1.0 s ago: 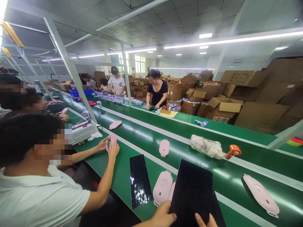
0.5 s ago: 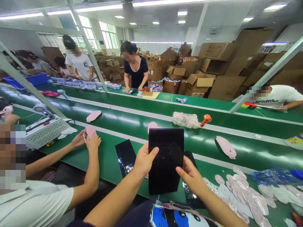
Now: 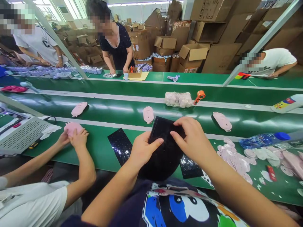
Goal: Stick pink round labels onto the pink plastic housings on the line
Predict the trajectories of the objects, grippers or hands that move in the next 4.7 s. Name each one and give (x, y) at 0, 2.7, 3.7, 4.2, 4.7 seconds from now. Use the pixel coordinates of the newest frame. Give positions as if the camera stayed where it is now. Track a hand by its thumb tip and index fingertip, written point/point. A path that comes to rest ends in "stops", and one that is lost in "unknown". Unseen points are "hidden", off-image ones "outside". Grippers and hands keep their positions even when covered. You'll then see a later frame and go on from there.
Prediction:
black sheet of round stickers: (163, 150) (200, 156) (229, 134) (200, 124) (200, 128)
glossy black sticker sheet: hidden (156, 151) (168, 134) stops
left hand: (162, 140)/(160, 139) (161, 124)/(159, 120) (226, 129)/(223, 132) (213, 138)/(219, 139) (197, 141)/(208, 137)
right hand: (173, 132)/(173, 127) (216, 139)/(212, 137) (223, 123)/(221, 125) (222, 139)/(222, 143) unknown

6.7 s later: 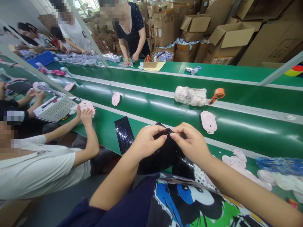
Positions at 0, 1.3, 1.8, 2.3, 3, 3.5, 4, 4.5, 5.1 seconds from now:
black sheet of round stickers: (163, 151) (138, 119) (136, 114) (148, 125) (158, 131) (161, 134) (158, 134) (157, 130) (160, 130)
left hand: (165, 136)/(167, 137) (131, 125)/(133, 121) (134, 134)/(138, 134) (138, 133)/(144, 130) (143, 142)/(147, 144) (145, 150)/(146, 147) (149, 144)/(153, 144) (149, 139)/(153, 139) (153, 140)/(159, 137)
right hand: (172, 134)/(173, 137) (139, 133)/(139, 128) (141, 135)/(143, 134) (141, 135)/(140, 140) (148, 143)/(150, 150) (149, 146)/(149, 153) (151, 145)/(152, 151) (154, 145)/(155, 152) (159, 144)/(160, 149)

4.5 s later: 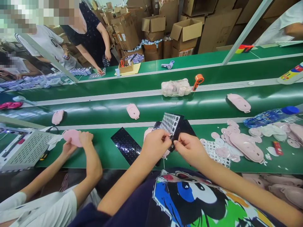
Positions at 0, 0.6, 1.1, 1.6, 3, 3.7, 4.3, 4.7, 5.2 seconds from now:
black sheet of round stickers: (171, 126) (175, 125) (163, 138) (181, 112) (172, 135) (177, 132) (176, 130) (177, 129) (180, 131)
left hand: (166, 139)/(170, 137) (173, 137)/(176, 132) (161, 127)/(159, 124) (137, 127)/(135, 126) (130, 131)/(137, 129) (134, 122)/(133, 120) (173, 139)/(174, 123) (177, 143)/(176, 125) (185, 160)/(175, 121)
right hand: (176, 142)/(180, 148) (181, 139)/(185, 143) (188, 125)/(185, 127) (214, 102)/(212, 103) unknown

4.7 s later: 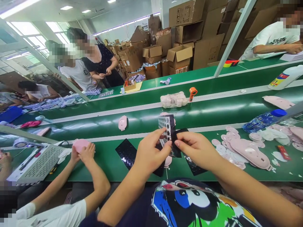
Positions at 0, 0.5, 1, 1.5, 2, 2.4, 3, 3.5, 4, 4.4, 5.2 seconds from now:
black sheet of round stickers: (167, 131) (165, 130) (177, 143) (175, 140) (177, 140) (171, 139) (177, 125) (180, 127) (171, 141) (176, 152) (167, 135)
left hand: (168, 143)/(167, 129) (165, 147)/(164, 124) (167, 135)/(170, 129) (161, 131)/(166, 130) (156, 130)/(160, 128) (162, 127)/(168, 125) (164, 140)/(172, 130) (167, 141)/(173, 142) (164, 131)/(171, 127) (161, 126)/(163, 127) (161, 123)/(165, 124)
right hand: (176, 142)/(174, 149) (181, 150)/(170, 144) (174, 126)/(168, 111) (170, 128)/(172, 119) (180, 123)/(172, 118) (178, 127)/(170, 122) (175, 137)/(181, 147) (177, 142)/(187, 150) (171, 129)/(170, 124) (168, 126)/(164, 131) (163, 125)/(160, 127)

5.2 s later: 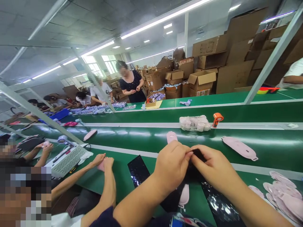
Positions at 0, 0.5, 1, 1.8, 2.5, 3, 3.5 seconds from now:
black sheet of round stickers: (195, 169) (197, 174) (205, 184) (203, 183) (190, 164) (189, 161) (185, 158)
left hand: (189, 154)/(193, 155) (183, 154)/(188, 150) (179, 151)/(183, 150) (174, 147)/(176, 147) (178, 149)/(183, 149) (178, 156)/(183, 154) (170, 150)/(173, 149)
right hand: (190, 154)/(185, 156) (189, 154)/(186, 155) (188, 154)/(187, 151) (185, 150)/(186, 144) (184, 146)/(185, 145) (183, 147)/(183, 148) (178, 152)/(183, 134)

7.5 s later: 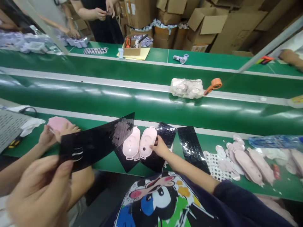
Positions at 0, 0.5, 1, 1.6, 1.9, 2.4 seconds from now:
black sheet of round stickers: hidden (188, 140) outside hidden hidden hidden
pink oval plastic housing: (148, 142) (148, 152) stops
right hand: (151, 145)/(155, 137) (175, 148)/(232, 81) unknown

